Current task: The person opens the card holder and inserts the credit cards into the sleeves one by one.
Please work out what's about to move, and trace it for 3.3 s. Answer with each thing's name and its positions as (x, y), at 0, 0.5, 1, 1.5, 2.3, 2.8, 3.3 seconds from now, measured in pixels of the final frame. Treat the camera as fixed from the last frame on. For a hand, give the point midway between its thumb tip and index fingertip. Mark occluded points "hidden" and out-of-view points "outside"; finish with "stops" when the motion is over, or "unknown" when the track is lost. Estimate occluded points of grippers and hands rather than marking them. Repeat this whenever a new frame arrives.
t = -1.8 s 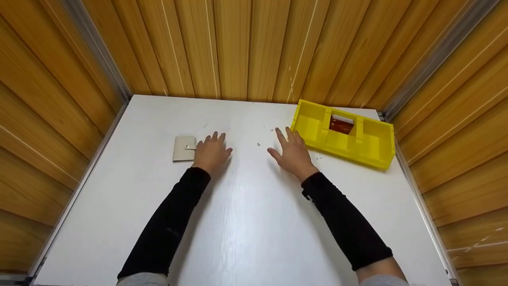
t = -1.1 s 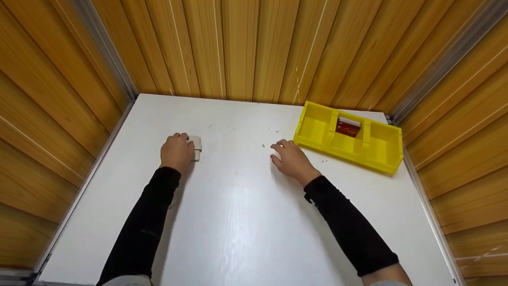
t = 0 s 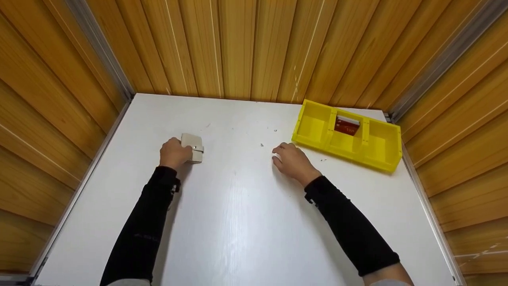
beige card holder: (192, 148) (213, 145) (241, 143) (261, 148) (264, 153) (263, 154) (257, 152)
left hand: (189, 149) (209, 145) (238, 143) (259, 150) (265, 155) (262, 155) (255, 154)

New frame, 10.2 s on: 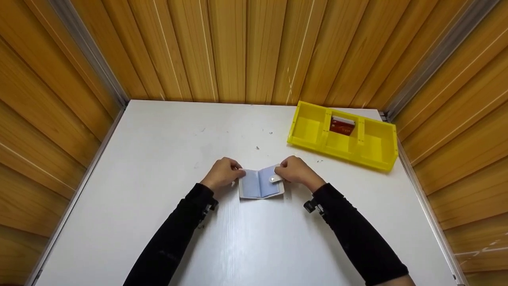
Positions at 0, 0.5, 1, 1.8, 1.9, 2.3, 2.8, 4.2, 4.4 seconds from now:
right hand: (286, 176) (286, 178) (279, 174) (276, 173) (276, 174) (278, 175) (277, 173) stops

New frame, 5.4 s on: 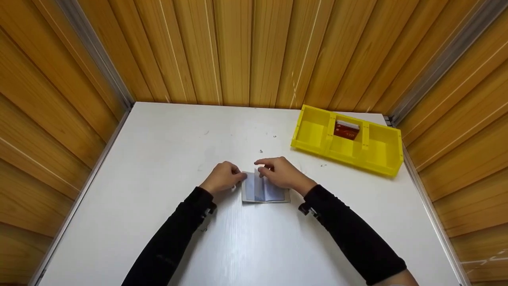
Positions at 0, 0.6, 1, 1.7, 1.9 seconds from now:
right hand: (261, 169) (265, 181) (274, 185) (286, 177) (297, 168)

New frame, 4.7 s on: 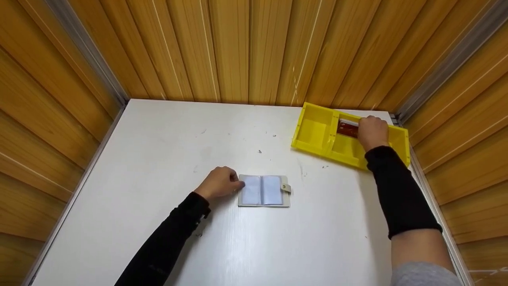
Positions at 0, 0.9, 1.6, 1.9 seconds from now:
red credit card: (348, 130) (349, 131) (338, 122) (308, 131)
right hand: (368, 129) (364, 135) (354, 131) (324, 140)

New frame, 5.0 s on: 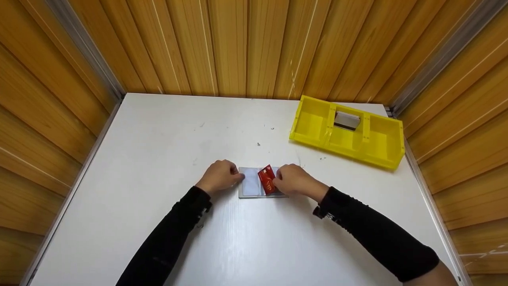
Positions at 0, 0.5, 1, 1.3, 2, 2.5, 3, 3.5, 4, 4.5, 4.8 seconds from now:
red credit card: (268, 180) (266, 179) (264, 179) (262, 178) (257, 180) (255, 181) (255, 181) stops
right hand: (284, 187) (282, 186) (281, 187) (278, 187) (274, 189) (271, 191) (270, 191) (267, 191) (266, 191) (264, 189) (265, 186)

